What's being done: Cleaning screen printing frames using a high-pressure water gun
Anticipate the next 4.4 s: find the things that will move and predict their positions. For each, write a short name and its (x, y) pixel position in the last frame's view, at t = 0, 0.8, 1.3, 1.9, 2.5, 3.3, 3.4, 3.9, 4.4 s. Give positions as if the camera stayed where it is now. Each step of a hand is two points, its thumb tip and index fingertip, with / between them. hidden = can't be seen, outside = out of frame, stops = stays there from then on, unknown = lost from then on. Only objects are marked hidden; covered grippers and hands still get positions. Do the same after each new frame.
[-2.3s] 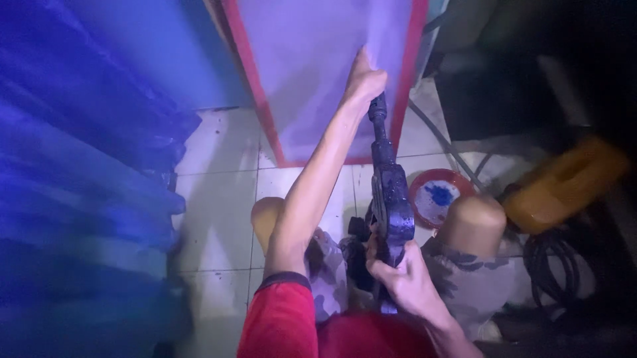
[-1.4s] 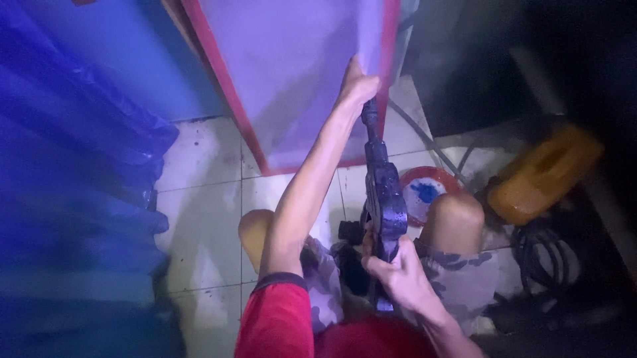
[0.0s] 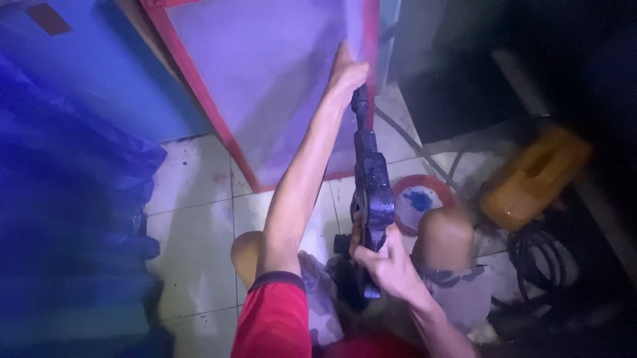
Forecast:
black pressure washer gun: (372, 179) (364, 218) (357, 216) (335, 197) (298, 214) (288, 217) (284, 214) (297, 246) (302, 246)
left hand: (362, 68)/(361, 39) (349, 141)/(351, 117) (344, 131)/(342, 104) (316, 92)/(303, 51) (260, 116)/(250, 97) (253, 124)/(234, 98) (249, 119)/(229, 96) (274, 191)/(262, 174) (281, 190)/(281, 190)
right hand: (355, 252)/(353, 227) (357, 283)/(353, 263) (352, 284)/(350, 273) (332, 278)/(326, 255) (305, 291)/(301, 283) (299, 293)/(293, 273) (293, 297)/(293, 296) (304, 304)/(305, 301) (308, 306)/(301, 292)

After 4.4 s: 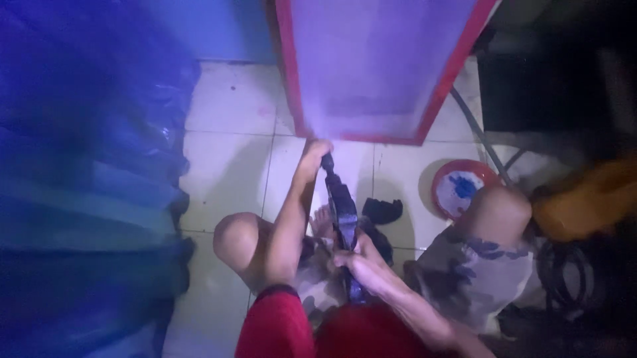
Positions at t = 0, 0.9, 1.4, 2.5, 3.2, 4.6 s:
black pressure washer gun: (341, 204) (367, 197) (352, 172) (396, 170) (363, 163) (339, 158)
left hand: (329, 143)/(328, 143) (356, 123)/(355, 119) (334, 66)/(323, 48) (400, 54)/(400, 23) (346, 38)/outside (321, 42)/outside
right hand: (341, 262)/(336, 247) (363, 261)/(365, 253) (350, 250)/(342, 230) (384, 253)/(380, 223) (358, 254)/(355, 240) (346, 248)/(343, 237)

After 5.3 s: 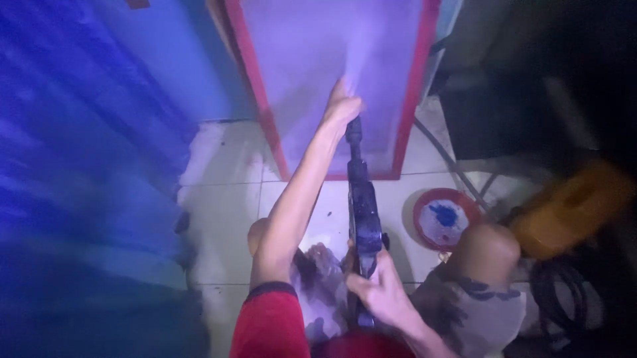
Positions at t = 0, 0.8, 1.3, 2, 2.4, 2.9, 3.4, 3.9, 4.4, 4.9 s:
black pressure washer gun: (362, 199) (343, 215) (386, 205) (380, 196) (393, 184) (344, 183) (395, 188) (430, 197) (407, 182) (414, 180)
left hand: (357, 101)/(355, 75) (348, 147)/(344, 145) (410, 167)/(413, 169) (426, 170)/(439, 151) (422, 171)/(438, 153) (386, 165)/(396, 143) (438, 151)/(430, 143) (470, 139)/(457, 132) (418, 27)/outside (398, 28)/outside
right hand: (352, 279)/(348, 250) (324, 274)/(325, 251) (353, 222)/(363, 220) (460, 135)/(448, 137) (461, 114)/(451, 112) (433, 188)/(430, 188) (397, 239)/(407, 225) (401, 221)/(414, 213) (379, 206)/(386, 201) (386, 205)/(397, 198)

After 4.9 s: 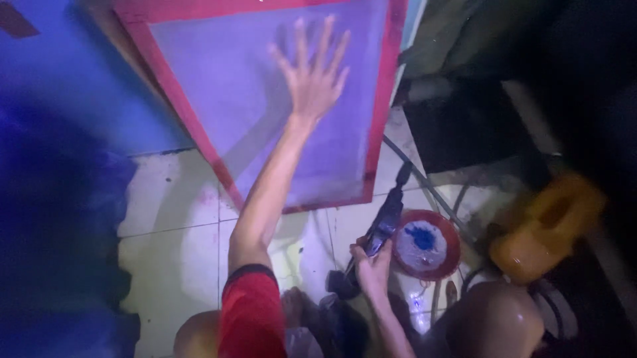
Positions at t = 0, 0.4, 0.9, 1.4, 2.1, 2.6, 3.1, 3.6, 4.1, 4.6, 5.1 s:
black pressure washer gun: (384, 221) (396, 226) (422, 229) (431, 243) (377, 236) (309, 224) (280, 200) (269, 162) (302, 145) (332, 156) (334, 204)
wooden screen printing frame with red border: (284, 107) (287, 111) (295, 132) (275, 224) (160, 312) (185, 242) (172, 243) (199, 252) (279, 228) (270, 203) (274, 133)
left hand: (353, 64)/(347, 29) (402, 34)/outside (412, 35)/(401, 8) (359, 185)/(330, 173) (138, 300)/(90, 295) (112, 197)/(85, 185) (96, 181)/(51, 149) (145, 111)/(130, 81) (237, 96)/(260, 45) (250, 109)/(291, 63) (244, 51)/(281, 15)
right hand: (357, 251)/(367, 240) (367, 263)/(375, 246) (393, 260)/(399, 244) (407, 259)/(405, 251) (347, 259)/(366, 243) (291, 266)/(316, 245) (260, 249)/(287, 220) (245, 223)/(275, 190) (267, 207)/(303, 177) (290, 209)/(330, 184) (294, 272)/(319, 244)

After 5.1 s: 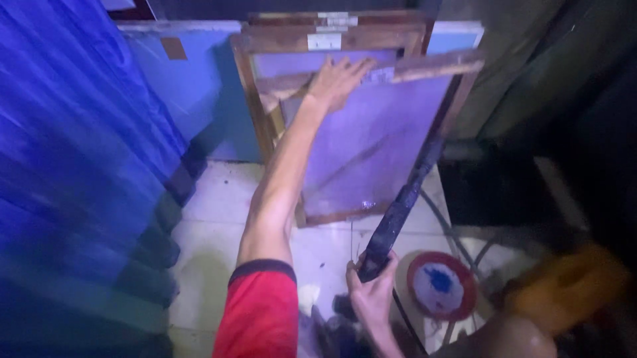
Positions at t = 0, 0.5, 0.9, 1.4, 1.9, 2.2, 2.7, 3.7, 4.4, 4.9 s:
black pressure washer gun: (396, 217) (387, 243) (396, 245) (382, 248) (366, 243) (380, 263) (404, 276) (400, 276) stops
wooden screen printing frame with red border: (358, 149) (366, 130) (369, 125) (364, 125) (360, 134) stops
left hand: (337, 86)/(373, 64) (330, 75)/(351, 42) (318, 69)/(337, 38) (297, 107)/(269, 80) (327, 141)/(312, 129) (397, 208)/(398, 210) (421, 226)/(419, 227) (419, 228)/(416, 231) (415, 224)/(413, 226) (410, 222)/(408, 224)
right hand: (352, 270)/(376, 250) (365, 289)/(375, 273) (369, 294)/(406, 262) (360, 292)/(370, 273) (354, 304)/(361, 272) (358, 308)/(377, 270) (381, 311)/(391, 288) (379, 309)/(386, 290) (378, 310)/(384, 291) (378, 309)/(387, 285)

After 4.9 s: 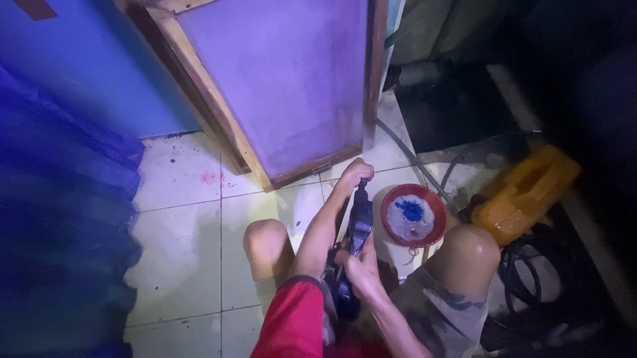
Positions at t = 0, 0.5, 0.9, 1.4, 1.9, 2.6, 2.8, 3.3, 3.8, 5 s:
black pressure washer gun: (360, 221) (358, 219) (356, 221) (355, 221) (356, 223) (361, 219) (366, 214) (371, 214) (366, 218) (374, 219)
left hand: (369, 164)/(367, 165) (369, 171)/(366, 177) (366, 169)/(368, 173) (365, 172)/(369, 176) (370, 177)/(373, 181) (368, 155)/(371, 163) (371, 152)/(372, 154) (370, 146)/(372, 138) (369, 147)/(366, 139) (369, 115)/(345, 98)
right hand: (343, 258)/(349, 233) (339, 260)/(345, 236) (339, 261)/(351, 224) (335, 262)/(342, 236) (338, 266)/(349, 233) (344, 268)/(346, 242) (350, 269)/(351, 243) (351, 267)/(355, 242) (347, 272)/(349, 248) (353, 282)/(356, 255)

